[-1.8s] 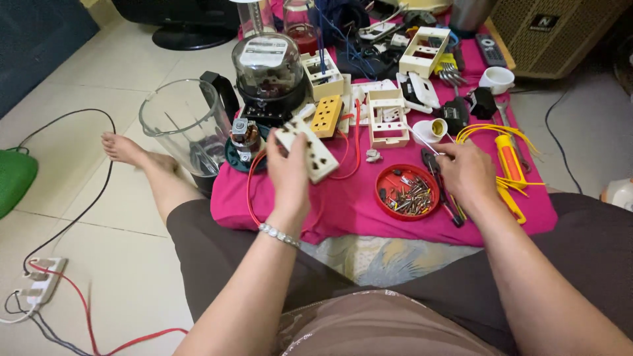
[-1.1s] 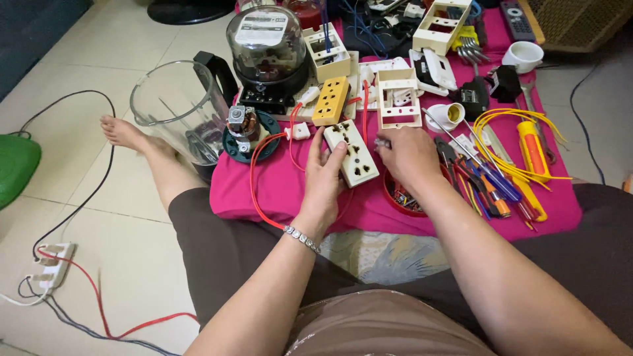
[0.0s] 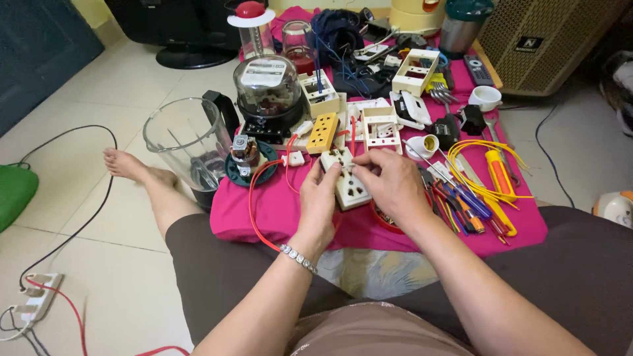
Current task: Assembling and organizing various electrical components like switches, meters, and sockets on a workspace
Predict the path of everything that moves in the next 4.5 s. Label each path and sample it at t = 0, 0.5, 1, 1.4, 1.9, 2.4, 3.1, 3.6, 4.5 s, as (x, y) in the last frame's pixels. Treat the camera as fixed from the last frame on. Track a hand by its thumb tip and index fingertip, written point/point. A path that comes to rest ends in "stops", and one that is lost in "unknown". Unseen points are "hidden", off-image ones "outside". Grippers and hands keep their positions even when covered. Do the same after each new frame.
white power strip with black back and red cord: (346, 178) (347, 176) (346, 178) (346, 179) (363, 184) (364, 183) (358, 172) (351, 170) (347, 169)
small crumpled grey-white wipe: (349, 165) (359, 176) (363, 180) (363, 187) (359, 157) (376, 149) (377, 150) (366, 159) (371, 155)
left hand: (335, 163)/(319, 157) (337, 162)/(320, 153) (335, 165)/(321, 153) (336, 165)/(323, 152) (355, 171)/(340, 154) (367, 181)/(353, 148) (366, 188)/(356, 155) (363, 189)/(351, 161) (354, 184)/(341, 155)
right hand: (355, 171)/(355, 165) (362, 182)/(362, 172) (365, 185)/(365, 176) (367, 193)/(365, 184) (366, 166)/(365, 155) (379, 155)/(382, 148) (381, 156)/(384, 150) (374, 163)/(371, 156) (376, 160)/(375, 154)

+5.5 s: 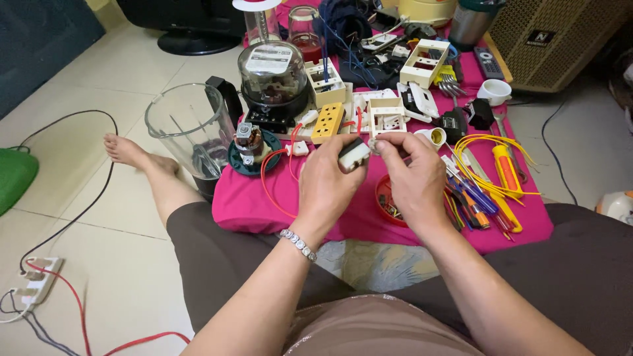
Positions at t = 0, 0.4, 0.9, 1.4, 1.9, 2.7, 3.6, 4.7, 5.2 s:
white power strip with black back and red cord: (354, 155) (362, 166) (365, 170) (361, 173) (362, 174) (361, 175) (362, 173) (343, 172) (333, 181)
left hand: (366, 168)/(359, 139) (373, 183)/(363, 162) (373, 187)/(366, 169) (371, 190)/(364, 173) (371, 190)/(363, 175) (370, 191)/(362, 178) (370, 190)/(362, 174) (339, 192)/(332, 177) (342, 193)/(330, 178)
right hand: (381, 146)/(376, 142) (375, 159)/(378, 153) (379, 159)/(383, 159) (372, 163)/(377, 165) (376, 158)/(380, 159) (371, 156)/(377, 154) (383, 158)/(386, 162) (324, 180)/(327, 177) (335, 165)/(339, 164)

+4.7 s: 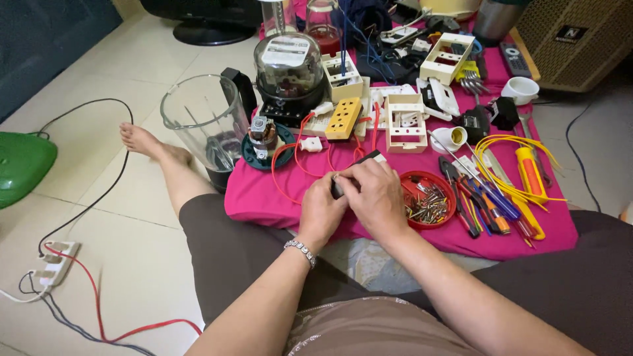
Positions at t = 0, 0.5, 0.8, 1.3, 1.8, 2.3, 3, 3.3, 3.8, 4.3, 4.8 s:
white power strip with black back and red cord: (358, 172) (347, 181) (350, 179) (363, 166) (354, 175) (357, 172) (357, 172) (353, 169) (338, 175) (339, 174) (354, 172)
left hand: (353, 193)/(346, 177) (356, 194)/(344, 178) (356, 195)/(343, 179) (350, 193)/(344, 180) (356, 193)/(345, 178) (358, 193)/(345, 177) (357, 192)/(345, 179) (352, 187)/(341, 161) stops
right hand: (338, 180)/(342, 177) (350, 165)/(355, 164) (359, 160)/(364, 160) (332, 184)/(337, 180) (358, 170)/(362, 169) (381, 152)/(386, 153) (367, 179)/(366, 175) (347, 176)/(348, 170) (343, 168)/(345, 163) (345, 169)/(346, 164) (391, 145)/(390, 141)

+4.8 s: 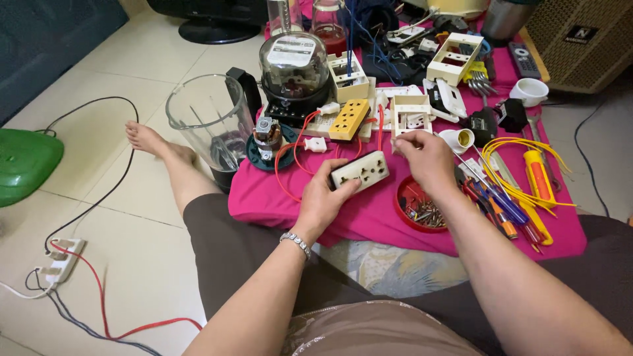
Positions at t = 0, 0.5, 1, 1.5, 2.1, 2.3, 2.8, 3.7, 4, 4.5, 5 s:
white power strip with black back and red cord: (360, 173) (363, 170) (377, 159) (364, 170) (361, 171) (348, 179) (347, 166) (341, 174) (343, 171) (345, 176) (346, 182)
small crumpled grey-white wipe: (395, 144) (372, 162) (400, 132) (373, 147) (367, 148) (371, 146) (380, 140) (341, 149) (373, 187) (377, 170) (361, 171)
left hand: (361, 186)/(348, 162) (367, 182)/(352, 164) (387, 170)/(367, 147) (373, 185)/(361, 164) (369, 188)/(356, 171) (368, 188)/(358, 169) (354, 167)/(338, 154) (347, 178)/(333, 161) (342, 174)/(328, 161) (345, 171)/(322, 151) (346, 172)/(329, 154)
right hand: (398, 146)/(397, 142) (378, 166)/(376, 159) (402, 134)/(400, 128) (380, 148)/(381, 145) (371, 148)/(375, 146) (348, 163)/(352, 159) (388, 142)/(386, 142) (347, 151)/(346, 149) (381, 183)/(379, 185) (381, 166)/(381, 165) (363, 172)/(364, 167)

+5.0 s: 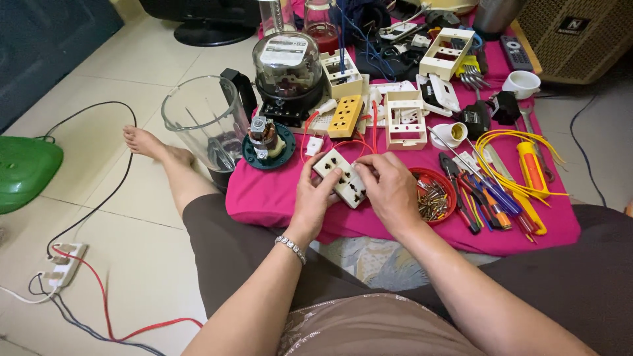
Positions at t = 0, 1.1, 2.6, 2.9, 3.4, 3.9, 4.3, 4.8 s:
white power strip with black back and red cord: (341, 178) (335, 167) (339, 174) (335, 168) (334, 169) (333, 167) (333, 168) (334, 180)
left hand: (341, 168)/(323, 151) (330, 164)/(321, 152) (319, 160)/(322, 154) (313, 160)/(320, 155) (314, 161)/(321, 157) stops
right hand: (358, 168)/(358, 163) (333, 182)/(335, 175) (343, 166)/(344, 159) (334, 178)/(333, 171) (333, 175)/(332, 169) (329, 176)/(331, 169) (332, 173)/(335, 166) (325, 162)/(330, 157)

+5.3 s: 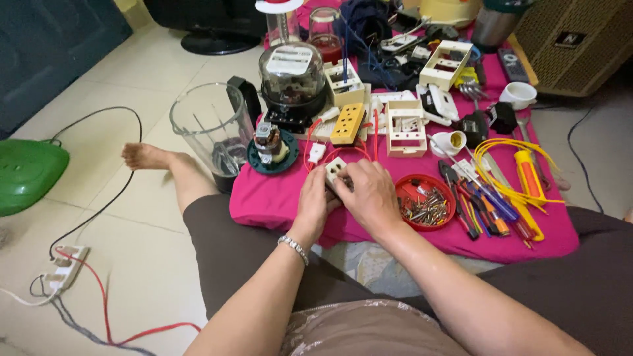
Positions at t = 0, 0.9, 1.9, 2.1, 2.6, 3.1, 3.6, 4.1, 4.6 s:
white power strip with black back and red cord: (338, 176) (337, 177) (337, 177) (339, 178) (344, 189) stops
left hand: (319, 167)/(326, 166) (318, 168)/(328, 170) (317, 168)/(328, 165) (316, 165)/(326, 166) (334, 172)/(329, 167) stops
right hand: (337, 181)/(342, 177) (334, 184)/(339, 179) (333, 185)/(335, 179) (337, 188)/(340, 182) (344, 171)/(345, 166) (349, 176)/(352, 171) (346, 167)/(349, 164) (342, 164)/(343, 153) (340, 164)/(340, 153)

